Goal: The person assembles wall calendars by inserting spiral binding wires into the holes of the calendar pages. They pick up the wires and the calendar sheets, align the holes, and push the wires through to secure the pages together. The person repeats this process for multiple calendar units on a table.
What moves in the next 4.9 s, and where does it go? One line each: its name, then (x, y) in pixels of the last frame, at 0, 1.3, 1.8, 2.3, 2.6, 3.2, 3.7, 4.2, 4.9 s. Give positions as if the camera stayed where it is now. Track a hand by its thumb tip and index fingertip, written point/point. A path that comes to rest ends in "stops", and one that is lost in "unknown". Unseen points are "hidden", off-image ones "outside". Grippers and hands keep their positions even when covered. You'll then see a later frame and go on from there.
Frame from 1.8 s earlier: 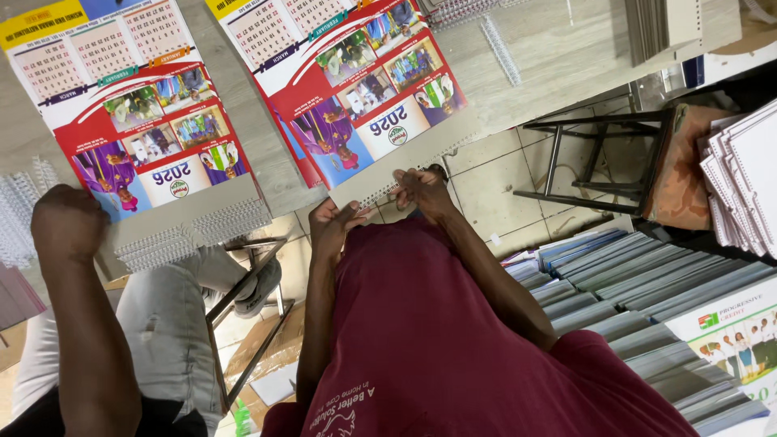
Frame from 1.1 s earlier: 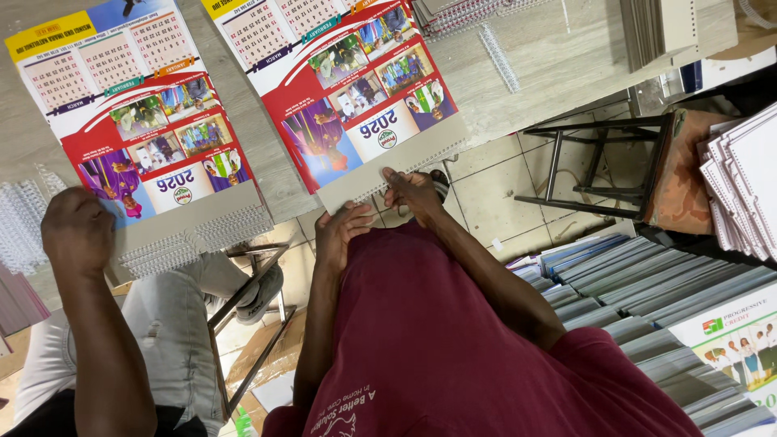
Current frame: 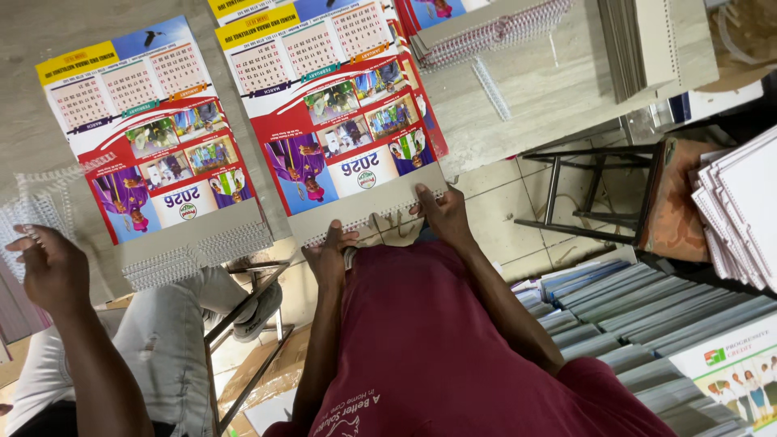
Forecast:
red 2026 wall calendar: (334, 115) outside stops
red 2026 wall calendar: (303, 6) (333, 75) (326, 84) (326, 84) (328, 86) (334, 83) (334, 80) (332, 84) (323, 86)
grey punched cardboard strip: hidden hidden hidden hidden hidden hidden hidden (540, 9) outside
left hand: (338, 220)/(349, 233) (377, 105)/(386, 110) (396, 133)/(402, 134) (400, 109)/(386, 99) (398, 110)/(388, 101) (388, 113)/(388, 118) (359, 112)/(355, 103) (327, 121)/(305, 111) (293, 200)/(310, 210)
right hand: (416, 186)/(420, 204) (461, 119)/(469, 145) (434, 156)/(443, 167) (413, 172)/(433, 177) (415, 173)/(435, 175) (435, 167)/(462, 175) (425, 187)/(418, 132) (345, 243)/(319, 211) (365, 220)/(359, 179)

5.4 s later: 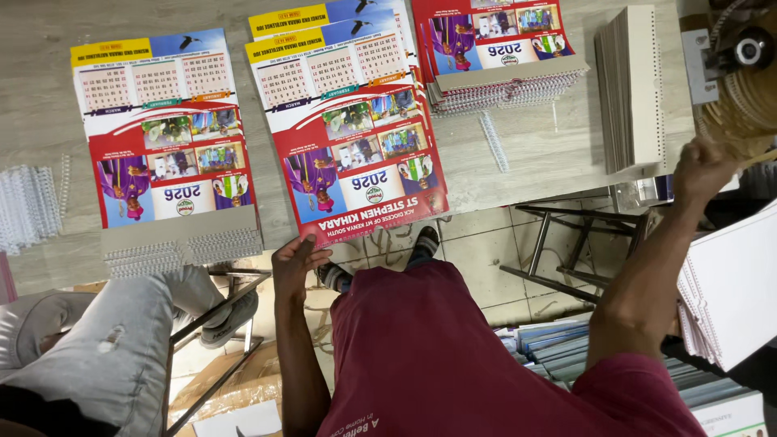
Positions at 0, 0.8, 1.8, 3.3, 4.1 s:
grey punched cardboard strip: (642, 85) (642, 85) (653, 89) (381, 216) (382, 216)
white spiral binding wire: (494, 142) (494, 142) (494, 142) (494, 142) (526, 128)
left hand: (314, 235)/(317, 233) (320, 241)/(324, 246) (322, 241)/(324, 250) (321, 244)/(326, 240) (318, 246)/(320, 239)
right hand: (690, 148)/(689, 164) (675, 154)/(677, 154) (670, 169)/(664, 156) (455, 191)/(445, 192) (524, 125)/(514, 125)

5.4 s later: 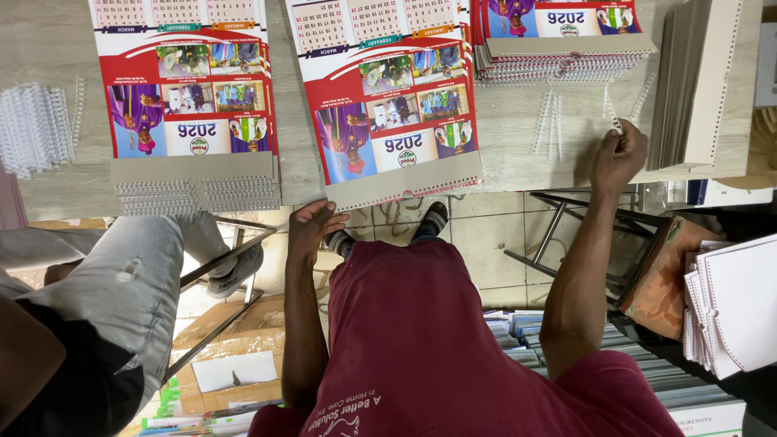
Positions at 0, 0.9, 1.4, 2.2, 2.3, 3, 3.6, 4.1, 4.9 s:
red 2026 wall calendar: (388, 83) (373, 88) (371, 90) (368, 90) (368, 91) (384, 85) (377, 90) stops
grey punched cardboard strip: (404, 182) (396, 183) (393, 186) (388, 186) stops
white spiral binding wire: (614, 121) (364, 206) (364, 206) (363, 203) (359, 202) (349, 205) stops
white spiral binding wire: (641, 100) (641, 100) (641, 100) (641, 100) (641, 100) (647, 119) (459, 184) (412, 202) (423, 200)
left hand: (333, 205)/(335, 201) (332, 203)/(336, 200) (340, 211)/(337, 202) (334, 203)/(333, 204) (327, 194)/(331, 210) (363, 198)/(370, 206) (392, 187)/(403, 198) (393, 187)/(403, 195) (402, 197)/(405, 205)
right hand: (617, 129)/(617, 118) (347, 217)/(347, 213) (357, 201)/(357, 212) (388, 189)/(394, 205) (385, 190)/(390, 205) (628, 155)/(646, 160) (467, 196)/(446, 192) (408, 197)/(403, 199) (415, 207)/(410, 210)

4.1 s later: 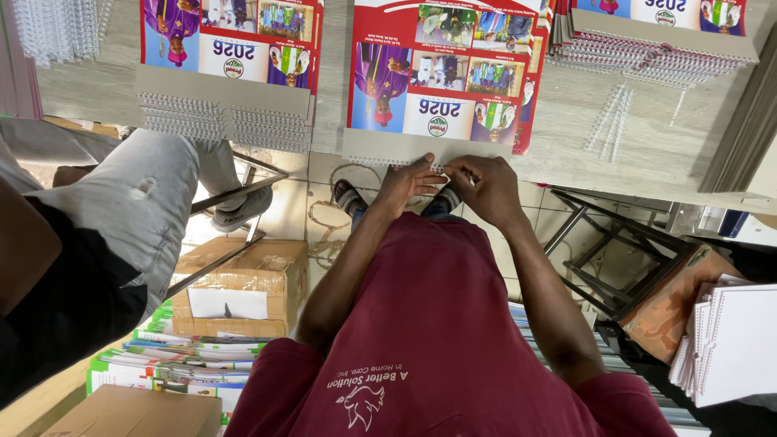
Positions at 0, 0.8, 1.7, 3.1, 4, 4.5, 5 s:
red 2026 wall calendar: (439, 44) (440, 43) (441, 46) outside outside stops
red 2026 wall calendar: hidden hidden hidden (473, 18) (460, 13) stops
grey punched cardboard strip: (425, 149) (425, 154) (419, 155) (681, 28) (663, 35) stops
white spiral binding wire: (376, 160) (379, 163) (372, 163) (632, 42) hidden hidden hidden
white spiral binding wire: (459, 175) (464, 174) (467, 177) (764, 44) hidden hidden hidden
left hand: (435, 155)/(439, 165) (440, 167)/(439, 176) (439, 171)/(433, 173) (618, 24)/(605, 34) (503, 100)/(491, 121) (522, 96)/(504, 82) (523, 82)/(509, 71)
right hand: (449, 168)/(444, 170) (450, 181)/(443, 183) (492, 165)/(482, 184) (732, 29)/(717, 51) (526, 148)/(534, 173) (492, 149)/(500, 159) (491, 156)/(507, 165)

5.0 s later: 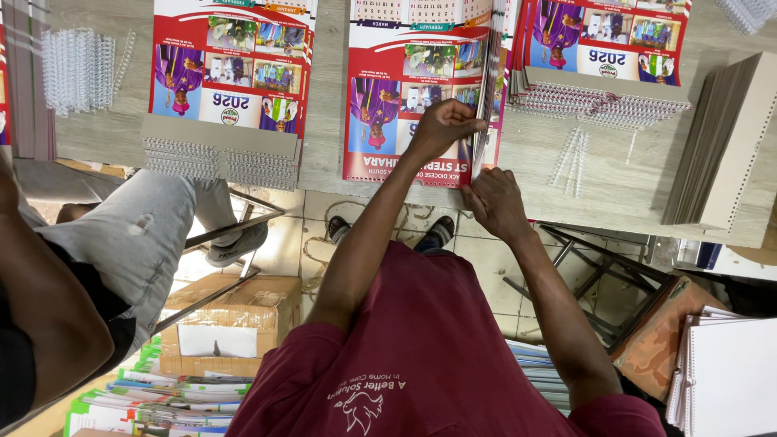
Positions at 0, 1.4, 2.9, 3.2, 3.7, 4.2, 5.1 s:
red 2026 wall calendar: (422, 68) (430, 65) (424, 81) (421, 98) (414, 106) (417, 103) (417, 98)
grey punched cardboard strip: hidden hidden (746, 141) (746, 141) (746, 145) (624, 165) (399, 203)
left hand: (484, 125)/(473, 116) (477, 118)/(477, 120) (351, 169)/(358, 170) (356, 197)/(361, 193) (353, 204)/(352, 195) (355, 200)/(358, 198) (343, 198)/(351, 203)
right hand: (460, 190)/(476, 199) (458, 205)/(478, 144) (454, 209)/(444, 205) (773, 228)/(767, 215) (725, 216)/(744, 220) (624, 197)/(611, 177) (449, 219)/(445, 187)

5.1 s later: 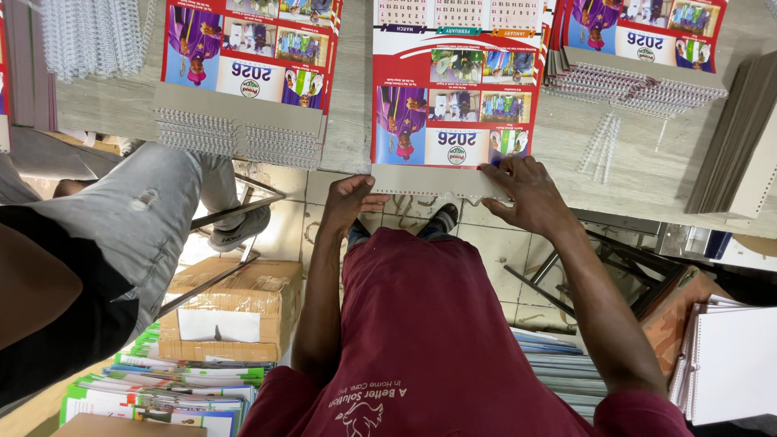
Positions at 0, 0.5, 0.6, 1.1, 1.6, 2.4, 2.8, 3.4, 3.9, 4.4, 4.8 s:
red 2026 wall calendar: (456, 75) (454, 75) (454, 74) (455, 75) (455, 75) (448, 75) (450, 76) (449, 73) (451, 73) (445, 73) (432, 64)
grey punched cardboard strip: (439, 183) (448, 183) (448, 183) (448, 183) (447, 183) (433, 181) (440, 181) (437, 178) (443, 176) (440, 176) (417, 169)
white spiral binding wire: (592, 143) (600, 131) (586, 133) (573, 136) (561, 142) (519, 188) (401, 195) (399, 183) (399, 189) (397, 188) (374, 177)
left hand: (373, 179)/(380, 184) (370, 183)/(376, 188) (371, 182)/(377, 188) (370, 183)/(377, 187) (367, 180)/(374, 185) (365, 181)/(373, 186) (368, 180)/(376, 182) (375, 186)/(377, 179) (382, 187)/(382, 185) (379, 186)/(377, 175) (408, 181)/(408, 193)
right hand: (485, 202)/(482, 169) (574, 157)/(586, 163) (571, 158)/(579, 163) (574, 147)/(593, 157) (564, 139)/(575, 148) (491, 176)/(477, 183) (377, 190)/(373, 192) (380, 196)/(397, 223) (393, 184)/(394, 198) (424, 177)/(424, 202) (455, 198)/(446, 207)

